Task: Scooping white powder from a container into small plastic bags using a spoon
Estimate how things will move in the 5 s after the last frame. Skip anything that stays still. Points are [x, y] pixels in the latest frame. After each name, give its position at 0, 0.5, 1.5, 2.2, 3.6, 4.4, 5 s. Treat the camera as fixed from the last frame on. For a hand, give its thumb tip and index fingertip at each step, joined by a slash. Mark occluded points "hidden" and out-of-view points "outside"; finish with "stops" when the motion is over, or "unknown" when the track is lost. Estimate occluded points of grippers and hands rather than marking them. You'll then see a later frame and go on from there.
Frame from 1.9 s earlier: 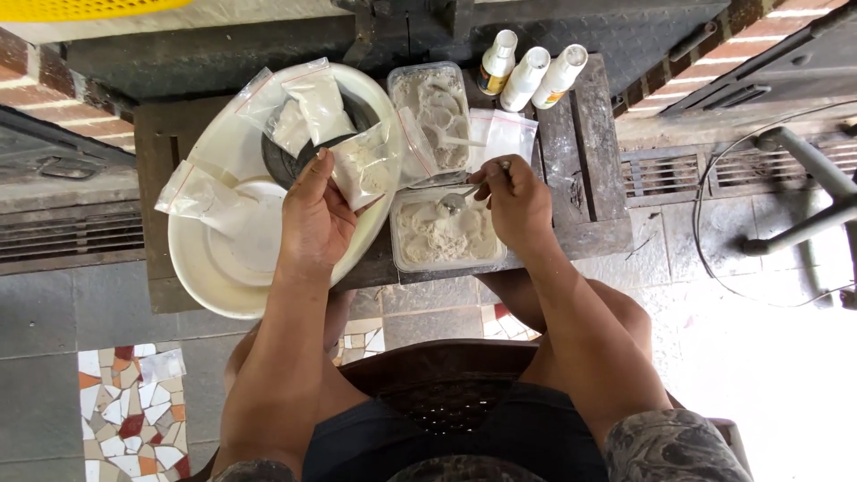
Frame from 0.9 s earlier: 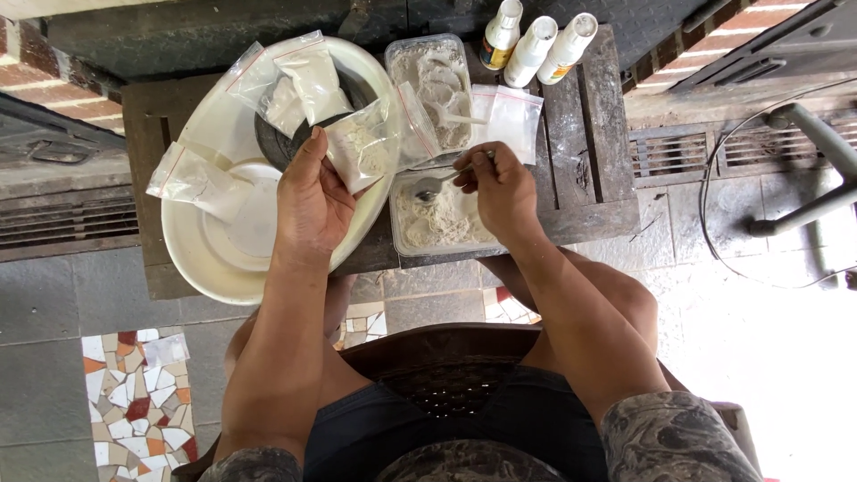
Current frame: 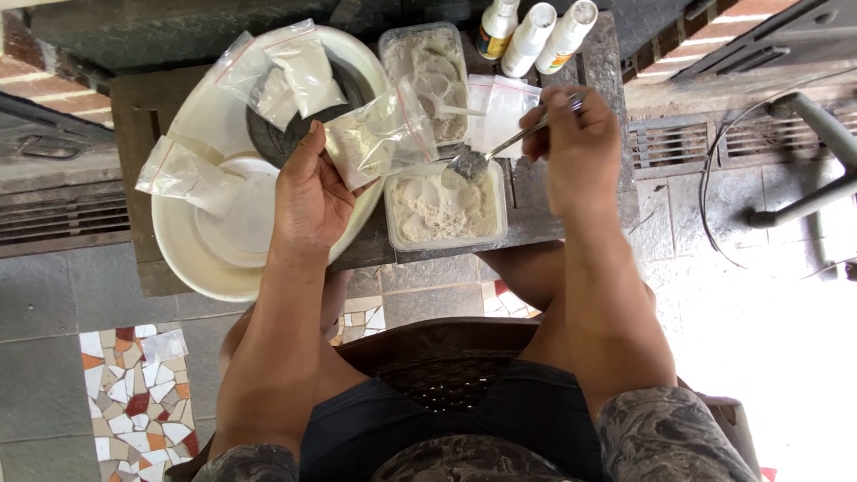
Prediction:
metal spoon: [516, 138] [540, 113] [556, 109] [492, 177] [552, 130] [507, 156] [537, 148]
small clear zip bag with powder: [380, 137] [396, 155] [381, 141] [383, 129] [407, 151] [425, 172] [414, 159]
left hand: [321, 126]/[338, 115] [341, 135]/[358, 139] [331, 132]/[369, 127] [324, 133]/[357, 113] [359, 138]/[374, 136] [384, 156]/[405, 151] [361, 151]/[404, 144]
right hand: [557, 98]/[542, 100] [602, 76]/[589, 79] [638, 84]/[622, 80] [530, 157]/[512, 166] [617, 104]/[604, 105] [547, 149]/[535, 144] [595, 141]/[586, 140]

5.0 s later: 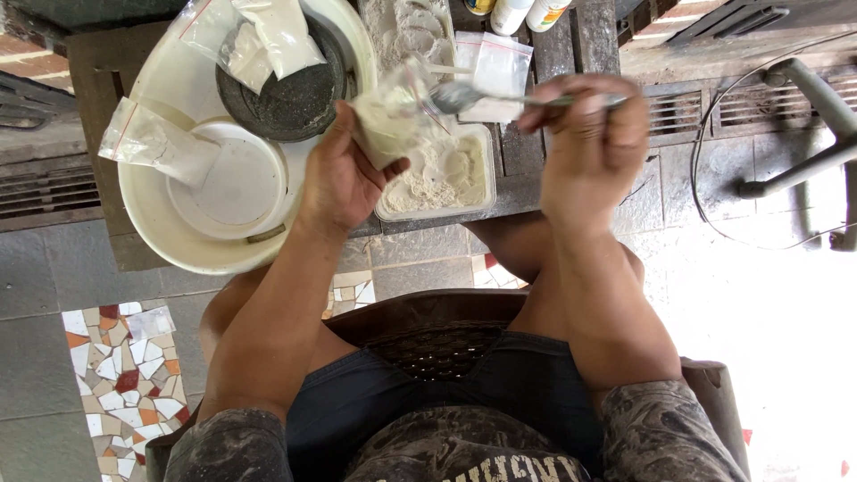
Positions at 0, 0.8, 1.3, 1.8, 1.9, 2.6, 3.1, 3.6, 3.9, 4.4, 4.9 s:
metal spoon: [525, 99] [482, 138] [479, 144] [534, 106] [551, 95] [533, 99] [498, 110] [464, 123] [461, 130] [461, 141] [524, 110]
small clear zip bag with powder: [396, 118] [374, 96] [374, 96] [389, 108] [392, 112] [411, 130] [404, 131] [362, 97] [363, 96] [366, 97] [373, 106]
left hand: [337, 108]/[386, 103] [309, 95]/[362, 83] [311, 96]/[362, 84] [325, 100]/[372, 92] [331, 101]/[376, 96] [355, 109]/[386, 109] [348, 113]/[386, 106] [299, 92]/[355, 84] [297, 94]/[351, 77] [296, 91]/[353, 75] [312, 91]/[354, 84]
right hand: [587, 91]/[577, 89] [489, 116]/[481, 119] [487, 113]/[479, 120] [583, 63]/[565, 66] [610, 57]/[594, 58] [595, 75]/[579, 71] [552, 113]/[537, 107] [505, 97]/[491, 105] [495, 103]/[483, 111] [486, 110]/[476, 121] [577, 62]/[562, 70]

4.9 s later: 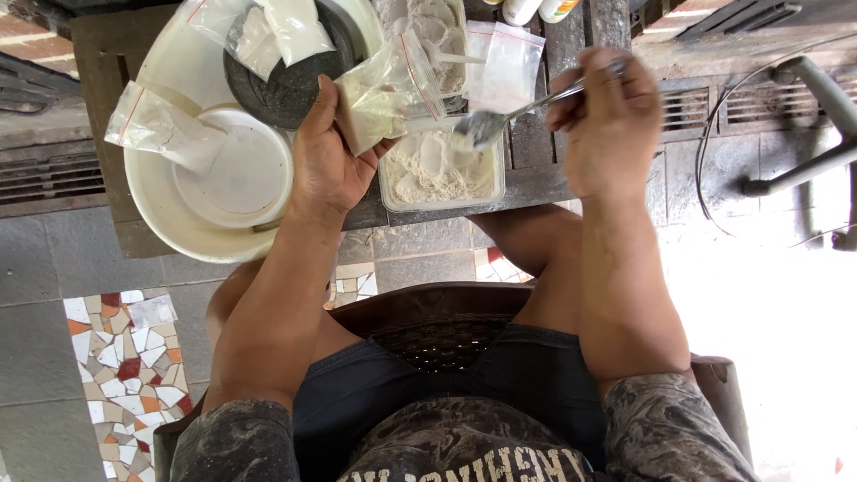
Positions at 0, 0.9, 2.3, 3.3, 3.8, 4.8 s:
metal spoon: [538, 103] [491, 113] [450, 137] [554, 82] [561, 78] [501, 107]
small clear zip bag with powder: [384, 96] [406, 122] [362, 79] [401, 111] [404, 113] [403, 130]
left hand: [323, 80]/[365, 73] [345, 93]/[389, 89] [306, 87]/[340, 69] [354, 94]/[392, 91] [354, 96]/[395, 91] [355, 98]/[410, 100]
right hand: [594, 54]/[578, 63] [533, 125]/[518, 115] [477, 110]/[465, 120] [633, 55]/[611, 60] [644, 55]/[621, 58] [560, 113]/[543, 111]

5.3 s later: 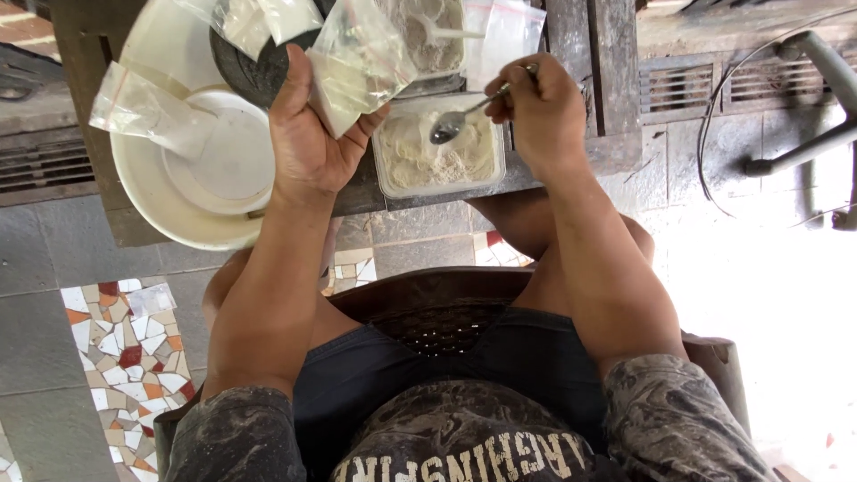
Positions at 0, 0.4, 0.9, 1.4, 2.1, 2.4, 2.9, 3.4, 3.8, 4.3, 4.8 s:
metal spoon: [482, 102] [475, 120] [497, 99] [566, 58] [493, 89] [504, 90] [506, 99] [487, 123] [496, 117] [561, 60] [510, 80]
small clear zip bag with powder: [359, 64] [368, 71] [372, 72] [401, 99] [407, 108] [406, 106] [333, 61] [372, 74] [377, 76] [405, 99] [406, 108]
left hand: [293, 56]/[349, 40] [301, 55]/[362, 48] [302, 55]/[363, 52] [347, 69]/[389, 78] [349, 74]/[398, 81] [344, 75]/[406, 74] [256, 44]/[320, 24] [298, 58]/[368, 46] [300, 60]/[371, 48] [340, 68]/[392, 75] [352, 73]/[406, 80]
right hand: [516, 74]/[503, 81] [495, 91]/[485, 104] [529, 66]/[514, 67] [648, 22]/[630, 39] [547, 88]/[531, 85] [557, 86]/[541, 77] [548, 61]/[533, 68] [507, 88]/[495, 98] [522, 73]/[510, 85] [645, 24]/[633, 36] [551, 75]/[533, 78]

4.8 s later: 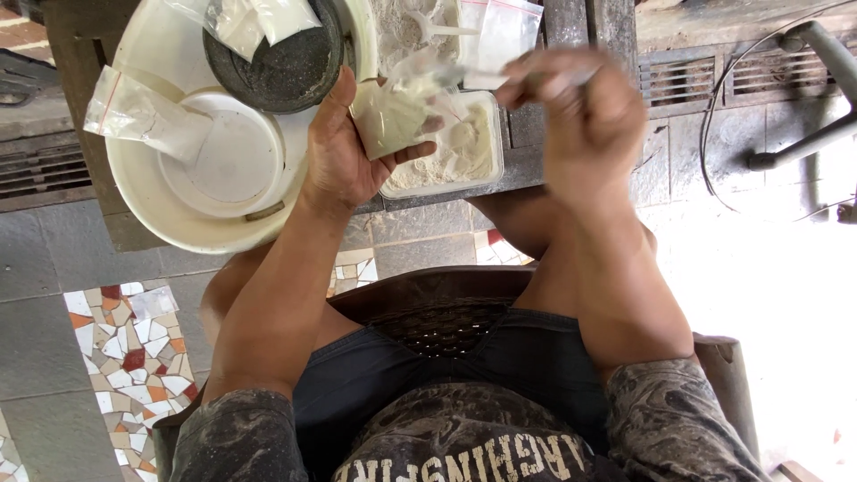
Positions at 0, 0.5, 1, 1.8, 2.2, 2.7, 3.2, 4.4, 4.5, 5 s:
metal spoon: [503, 76] [553, 55] [483, 98] [455, 113] [455, 113] [455, 113] [455, 113] [447, 84] [447, 86] [483, 48]
small clear zip bag with powder: [400, 107] [391, 98] [372, 78] [400, 63] [428, 59] [399, 60] [361, 35] [350, 52] stops
left hand: [344, 73]/[399, 79] [323, 72]/[394, 68] [294, 60]/[371, 47] [345, 70]/[364, 64] [335, 65]/[400, 66] [359, 79]/[373, 85] [279, 47]/[333, 29] [276, 49]/[310, 32] [274, 48]/[308, 30] [275, 40]/[320, 34]
right hand: [545, 71]/[527, 74] [642, 50]/[621, 44] [503, 71]/[526, 40] [432, 37]/[449, 68] [447, 48]/[449, 74] [442, 41]/[446, 66] [496, 69]/[522, 47] [484, 70]/[473, 75] [483, 71]/[471, 77] [536, 5]/[520, 14]

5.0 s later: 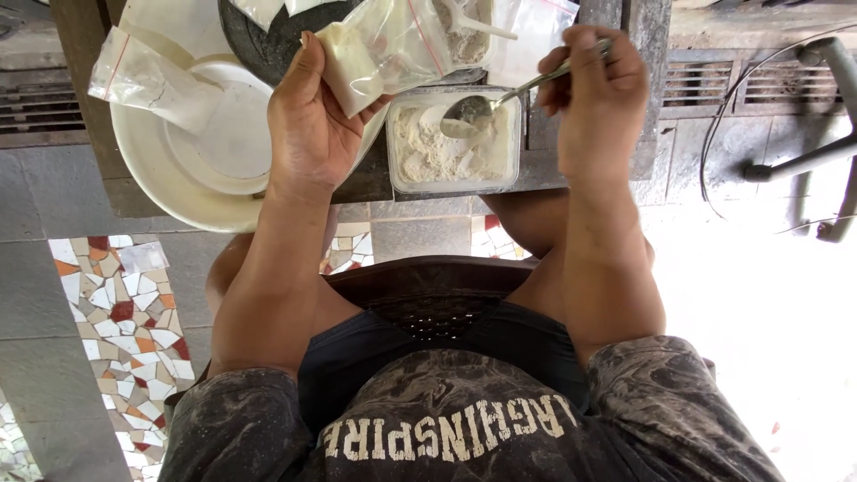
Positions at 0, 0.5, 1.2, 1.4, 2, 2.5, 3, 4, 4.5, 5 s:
metal spoon: [528, 86] [591, 31] [504, 61] [519, 65] [476, 93] [472, 103] [535, 69] [581, 60] [464, 116] [496, 94]
small clear zip bag with powder: [382, 51] [399, 74] [404, 75] [404, 73] [346, 72] [358, 83] [377, 87] [383, 76] [367, 68] [375, 69]
left hand: [309, 39]/[352, 31] [335, 49]/[375, 50] [340, 52]/[382, 49] [339, 53]/[386, 49] [296, 43]/[366, 49] [298, 38]/[321, 81] [323, 49]/[343, 77] [321, 51]/[376, 56] [307, 46]/[357, 43] [314, 45]/[356, 48]
right hand: [581, 35]/[563, 40] outside/[663, 5] [544, 80]/[530, 67] [566, 71]/[550, 58] [506, 61]/[493, 73] [497, 68]/[487, 83] [597, 12]/[576, 20] [700, 46]/[679, 40] [484, 81]/[471, 92] [523, 50]/[514, 56]

